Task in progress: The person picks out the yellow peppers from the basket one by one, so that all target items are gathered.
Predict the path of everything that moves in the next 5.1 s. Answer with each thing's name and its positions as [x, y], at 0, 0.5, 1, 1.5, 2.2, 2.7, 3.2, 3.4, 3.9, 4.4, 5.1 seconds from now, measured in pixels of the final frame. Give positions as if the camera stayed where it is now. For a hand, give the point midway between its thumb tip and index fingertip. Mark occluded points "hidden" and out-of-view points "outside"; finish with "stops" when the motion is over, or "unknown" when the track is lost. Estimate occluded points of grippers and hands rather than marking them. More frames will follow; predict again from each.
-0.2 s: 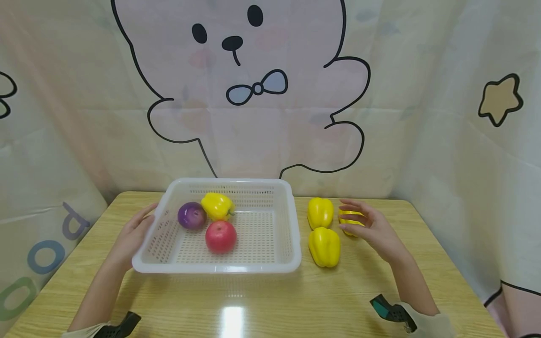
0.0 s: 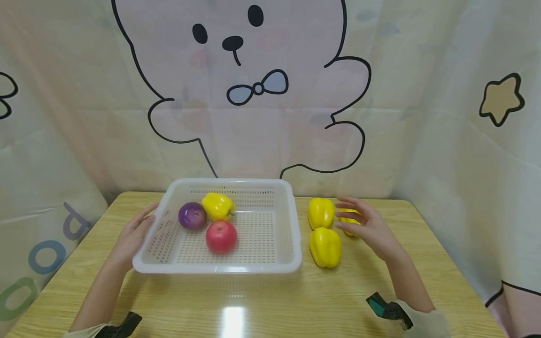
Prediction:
right hand: [341, 211] [325, 200] [308, 193] [292, 189] [268, 186] [248, 187] [236, 188] [232, 190] [219, 196] [215, 200] [216, 204]

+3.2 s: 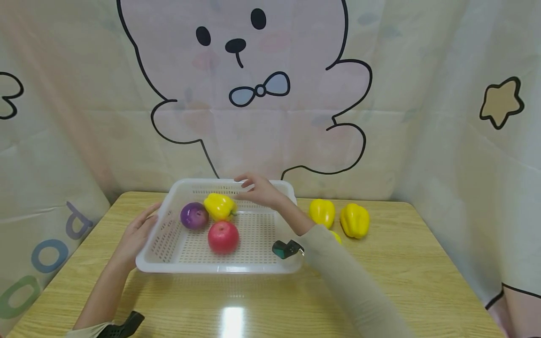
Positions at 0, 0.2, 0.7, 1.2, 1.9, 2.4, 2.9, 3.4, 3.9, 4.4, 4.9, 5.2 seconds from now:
yellow bell pepper: [220, 207] [220, 207] [220, 207] [219, 207] [220, 207] [221, 205] [224, 202] [225, 201] [226, 203] [229, 205] [237, 204] [241, 202]
right hand: [238, 189] [235, 191] [221, 197] [217, 200] [218, 204] [219, 201] [224, 198] [224, 194] [224, 196] [229, 199] [236, 197] [241, 195]

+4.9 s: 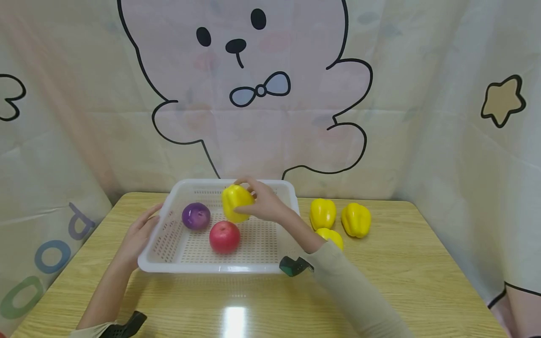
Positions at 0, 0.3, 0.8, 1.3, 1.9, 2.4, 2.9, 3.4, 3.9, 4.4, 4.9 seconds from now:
yellow bell pepper: [238, 204] [242, 202] [248, 201] [257, 201] [271, 203] [288, 203] [302, 206] [316, 209] [328, 214] [337, 217] [344, 222]
right hand: [237, 197] [242, 195] [253, 195] [263, 195] [278, 197] [298, 199] [313, 202] [327, 206] [339, 213] [347, 213] [352, 218]

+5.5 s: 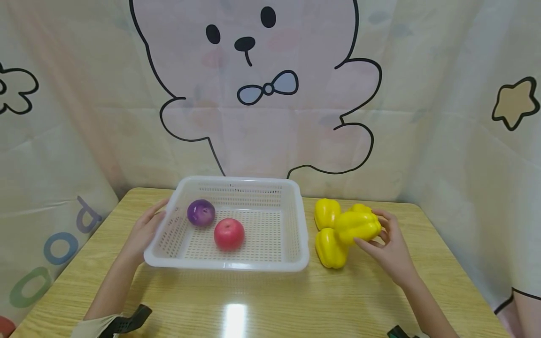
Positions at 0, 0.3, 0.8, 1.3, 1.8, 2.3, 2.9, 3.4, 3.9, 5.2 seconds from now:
yellow bell pepper: [358, 227] [363, 230] [366, 235] [369, 239] [368, 242] [369, 249] [371, 256] [372, 261] [372, 260] [369, 253]
right hand: [370, 225] [376, 228] [381, 234] [382, 238] [378, 242] [376, 251] [376, 251] [380, 255] [377, 249] [379, 240]

